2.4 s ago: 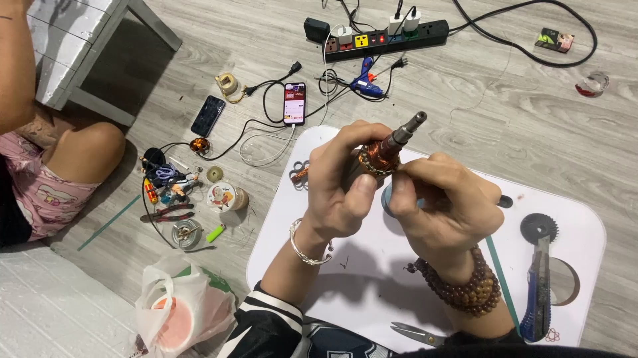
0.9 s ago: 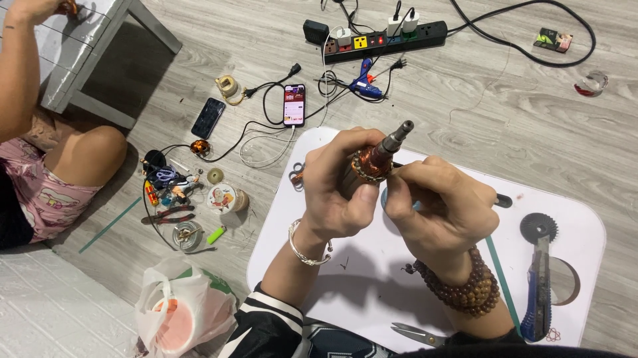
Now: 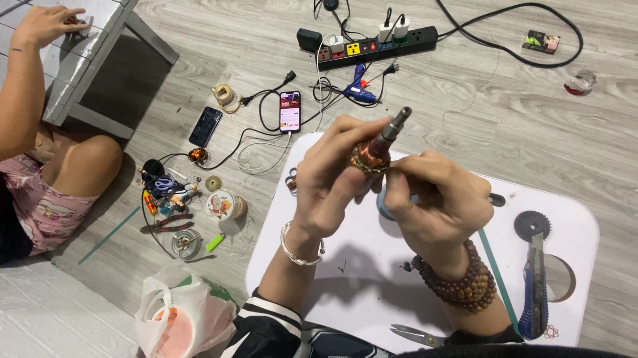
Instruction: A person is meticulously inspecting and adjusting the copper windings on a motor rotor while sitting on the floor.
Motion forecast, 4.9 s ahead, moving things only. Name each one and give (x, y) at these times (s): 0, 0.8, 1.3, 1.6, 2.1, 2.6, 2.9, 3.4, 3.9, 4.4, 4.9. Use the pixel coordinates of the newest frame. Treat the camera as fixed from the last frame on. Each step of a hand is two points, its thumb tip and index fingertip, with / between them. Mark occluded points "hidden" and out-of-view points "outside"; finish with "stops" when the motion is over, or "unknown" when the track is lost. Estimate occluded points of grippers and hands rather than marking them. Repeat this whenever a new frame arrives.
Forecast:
left hand: (364, 169)/(384, 124) (367, 179)/(386, 123) (354, 164)/(388, 125) (369, 186)/(384, 135) (367, 174)/(377, 127) (360, 189)/(378, 135) (360, 187)/(375, 143) (362, 181)/(380, 140) (362, 161)/(388, 120) (354, 181)/(377, 141) (354, 187)/(377, 143)

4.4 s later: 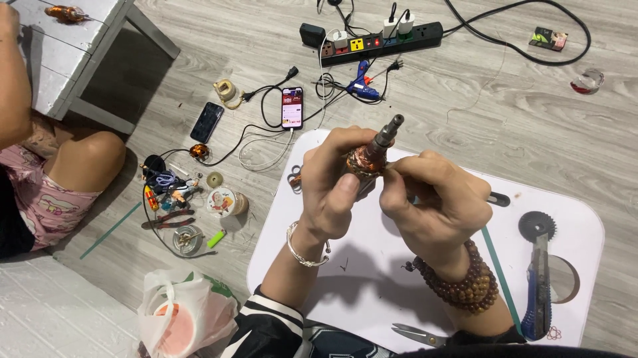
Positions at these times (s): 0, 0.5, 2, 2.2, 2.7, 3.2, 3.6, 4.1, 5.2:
left hand: (356, 180)/(379, 139) (356, 186)/(379, 141) (371, 180)/(379, 126) (369, 176)/(378, 129) (363, 188)/(384, 145) (362, 189)/(382, 148) (368, 196)/(378, 147) (365, 195)/(380, 154) (367, 184)/(373, 142)
right hand: (385, 172)/(392, 170) (383, 175)/(393, 169) (386, 179)/(395, 173) (385, 178)/(396, 175) (383, 182)/(392, 178) (385, 183)/(393, 178) (381, 184)/(392, 180) (381, 184)/(390, 178) (386, 178)/(394, 173)

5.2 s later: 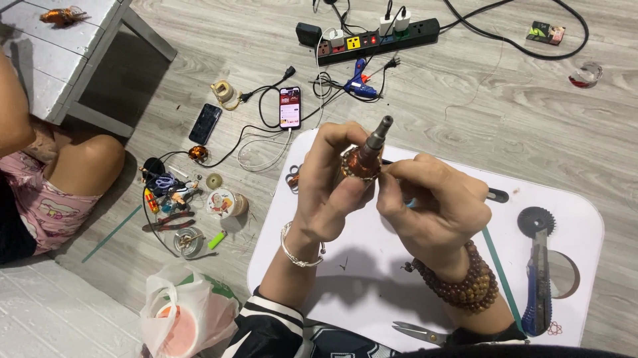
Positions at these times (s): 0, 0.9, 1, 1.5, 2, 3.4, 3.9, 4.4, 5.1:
left hand: (361, 185)/(367, 142) (357, 165)/(381, 121) (353, 165)/(384, 132) (363, 191)/(382, 143) (361, 192)/(387, 143) (359, 196)/(387, 154) (368, 189)/(390, 144) (349, 186)/(384, 140) (353, 191)/(381, 148)
right hand: (380, 178)/(388, 173) (392, 180)/(399, 174) (389, 182)/(398, 174) (394, 184)/(398, 179) (390, 178)/(396, 182) (386, 177)/(392, 181) stops

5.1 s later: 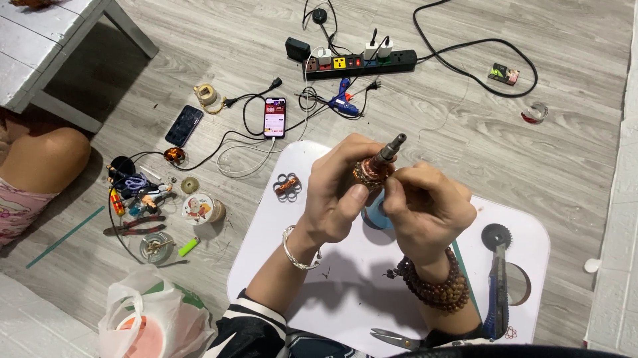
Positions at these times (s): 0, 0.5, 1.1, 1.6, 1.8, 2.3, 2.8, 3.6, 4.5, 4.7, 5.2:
left hand: (365, 186)/(389, 151) (372, 173)/(388, 133) (376, 177)/(389, 137) (370, 191)/(386, 144) (374, 185)/(388, 137) (362, 175)/(384, 138) (364, 177)/(381, 141) (362, 181)/(381, 147) (362, 186)/(380, 149) (362, 187)/(383, 150) (364, 175)/(386, 136)

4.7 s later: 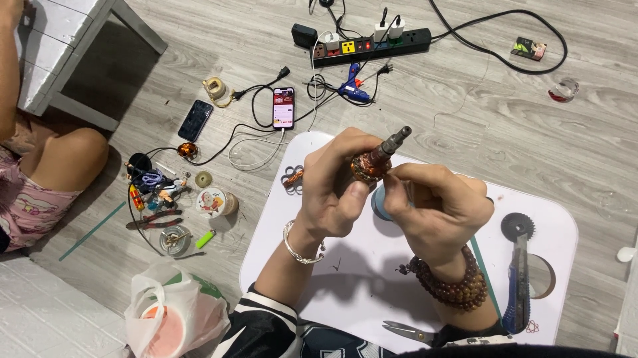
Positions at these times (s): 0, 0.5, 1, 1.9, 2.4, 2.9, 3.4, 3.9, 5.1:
copper-wound motor rotor: (369, 166) (375, 160) stops
left hand: (365, 182)/(387, 141) (366, 170)/(390, 126) (362, 172)/(387, 128) (369, 171)/(386, 126) (359, 156)/(382, 119) (376, 176)/(387, 131) (361, 164)/(382, 133) (372, 174)/(388, 132) (354, 161)/(386, 126)
right hand: (384, 176)/(391, 178) (388, 169)/(393, 169) (386, 171)/(392, 171) (387, 170)/(394, 172) (386, 172)/(392, 174) (392, 164)/(393, 169) stops

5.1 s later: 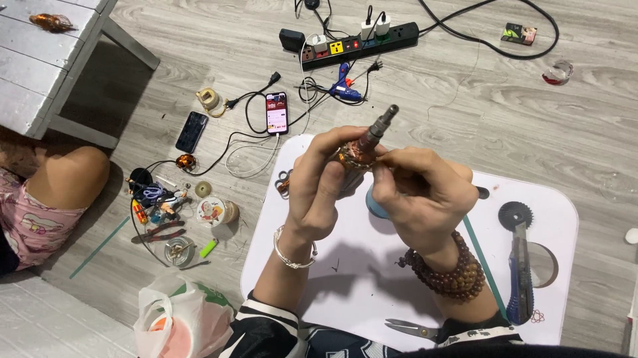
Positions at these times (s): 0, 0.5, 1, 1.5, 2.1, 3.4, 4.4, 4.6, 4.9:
copper-wound motor rotor: (356, 155) (357, 154) (351, 161) (355, 160) (357, 168) (354, 158) (355, 159) (357, 156) (362, 171)
left hand: (333, 160)/(364, 123) (342, 162)/(360, 123) (344, 171)/(363, 133) (347, 171)/(368, 129) (358, 194)/(372, 139) (334, 165)/(364, 130) (355, 172)/(366, 125) (344, 161)/(360, 126) (371, 188)/(376, 140)

